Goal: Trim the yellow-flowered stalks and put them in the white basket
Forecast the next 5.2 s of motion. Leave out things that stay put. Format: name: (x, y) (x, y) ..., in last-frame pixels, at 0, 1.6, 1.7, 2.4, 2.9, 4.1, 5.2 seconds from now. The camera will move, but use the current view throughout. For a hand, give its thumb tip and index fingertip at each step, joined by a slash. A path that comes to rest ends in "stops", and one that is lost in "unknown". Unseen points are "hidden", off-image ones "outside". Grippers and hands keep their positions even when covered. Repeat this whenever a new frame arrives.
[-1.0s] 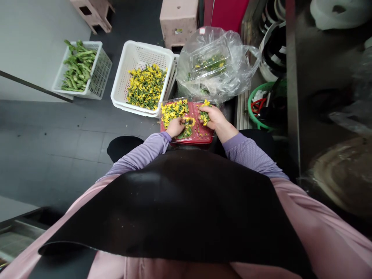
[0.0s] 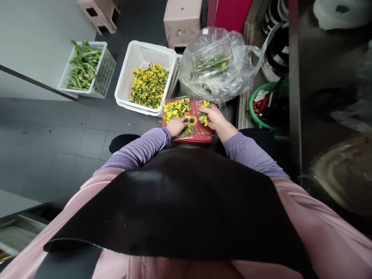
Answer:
bunch of yellow-flowered stalks: (205, 115) (203, 115) (202, 115) (202, 117) (201, 117) (200, 118) (192, 122)
left hand: (184, 127)/(185, 129) (182, 127)/(184, 128) (183, 127)/(183, 129) (180, 126)/(183, 126) (183, 123)/(183, 124) (183, 122)/(184, 125) (189, 116)/(186, 114)
right hand: (195, 109)/(198, 108) (192, 111)/(195, 109) (191, 109)/(196, 109) (191, 113)/(195, 111) (190, 113)/(194, 112) (191, 113)/(194, 113) (183, 125)/(187, 124)

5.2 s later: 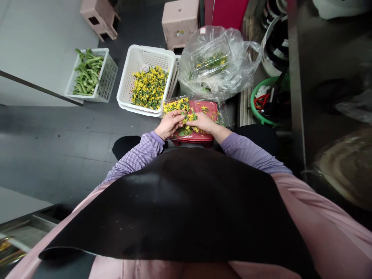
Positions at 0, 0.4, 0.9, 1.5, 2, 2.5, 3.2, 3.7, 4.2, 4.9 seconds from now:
bunch of yellow-flowered stalks: (192, 121) (195, 121) (192, 122) (197, 117) (196, 119) (199, 116) (195, 120) (195, 121) (209, 113) (223, 105)
left hand: (188, 115)/(186, 113) (180, 117)/(181, 116) (187, 121)/(187, 120) (187, 120)/(188, 123) (190, 120)/(185, 123) (183, 117)/(182, 118) (182, 118)/(183, 118) (186, 124)/(187, 127) (185, 124)/(185, 126) (181, 129)/(187, 126)
right hand: (183, 124)/(187, 123) (183, 121)/(187, 120) (186, 129)/(189, 125) (186, 113)/(190, 113) (186, 117)/(187, 114) (189, 111)/(192, 112) (187, 118)/(189, 117) (185, 120)/(188, 119) unknown

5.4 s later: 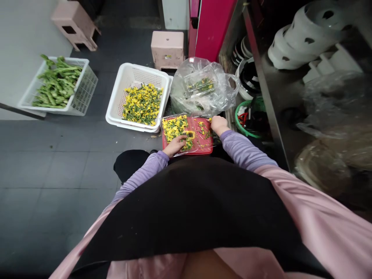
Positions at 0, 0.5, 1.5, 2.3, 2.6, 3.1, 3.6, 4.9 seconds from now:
bunch of yellow-flowered stalks: (211, 122) (210, 121) (214, 121) (204, 133) (199, 137) (204, 129) (203, 131) (203, 134)
right hand: (215, 122)/(213, 122) (214, 120)/(212, 123) (212, 126)/(214, 124) (196, 135)/(196, 133) (190, 136)/(192, 134) (198, 122)/(199, 123) (197, 124)/(197, 126) (195, 131)/(196, 129)

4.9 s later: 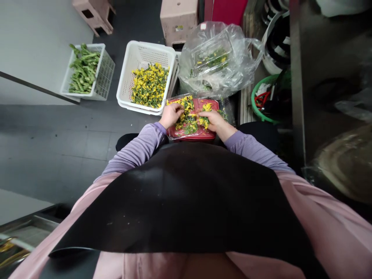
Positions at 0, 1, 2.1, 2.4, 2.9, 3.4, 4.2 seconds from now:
bunch of yellow-flowered stalks: (204, 118) (203, 123) (198, 122) (198, 120) (198, 122) (208, 107) (197, 118)
left hand: (183, 112)/(184, 112) (188, 122)/(189, 124) (191, 115)/(191, 116) (187, 113)/(188, 114) (192, 118)/(188, 121) (188, 120)/(187, 122) (188, 113)/(186, 116)
right hand: (195, 114)/(197, 112) (194, 125)/(194, 120) (188, 124)/(189, 119) (190, 124)/(188, 117) (190, 125)/(189, 120) (200, 103)/(201, 100) (191, 121)/(191, 117)

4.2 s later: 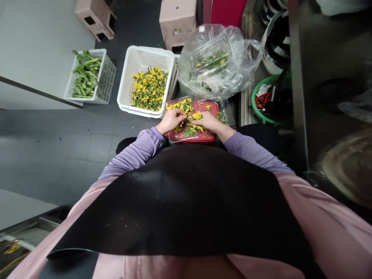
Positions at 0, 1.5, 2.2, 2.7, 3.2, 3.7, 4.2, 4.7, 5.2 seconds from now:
bunch of yellow-flowered stalks: (196, 121) (202, 118) (202, 120) (201, 119) (194, 124) (204, 116) (199, 119) (194, 123) (203, 119)
left hand: (188, 116)/(185, 118) (194, 122)/(191, 127) (186, 125)/(182, 127) (185, 116)/(186, 118) (190, 124)/(188, 124) (186, 118)/(188, 118) (182, 117)/(182, 117) (186, 122)/(186, 120) (183, 116)/(183, 115)
right hand: (190, 123)/(190, 120) (192, 112)/(196, 111) (192, 114)/(195, 115) (191, 117)/(193, 114) (190, 128)/(190, 126) (193, 112)/(195, 109) (192, 118)/(191, 114) (190, 127)/(190, 124) (192, 116)/(193, 113)

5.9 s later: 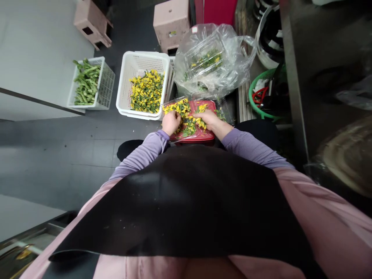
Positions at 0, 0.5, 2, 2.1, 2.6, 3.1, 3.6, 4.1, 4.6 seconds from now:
bunch of yellow-flowered stalks: (201, 119) (198, 120) (196, 120) (197, 120) (191, 122) (196, 122) (197, 121) (196, 122) (195, 127)
left hand: (178, 117)/(180, 119) (184, 122)/(187, 122) (184, 122)/(184, 119) (184, 121)/(184, 120) (185, 123)/(185, 122) (188, 120)/(184, 121) (186, 119)/(183, 120) (187, 125)/(187, 125) (189, 121)/(186, 122)
right hand: (189, 116)/(191, 114) (187, 115)/(188, 116) (186, 123)/(188, 119) (187, 122)/(189, 118) (188, 127)/(189, 124) (186, 123)/(189, 120) (186, 121)/(188, 118) (186, 120)/(189, 119) (183, 128)/(185, 125)

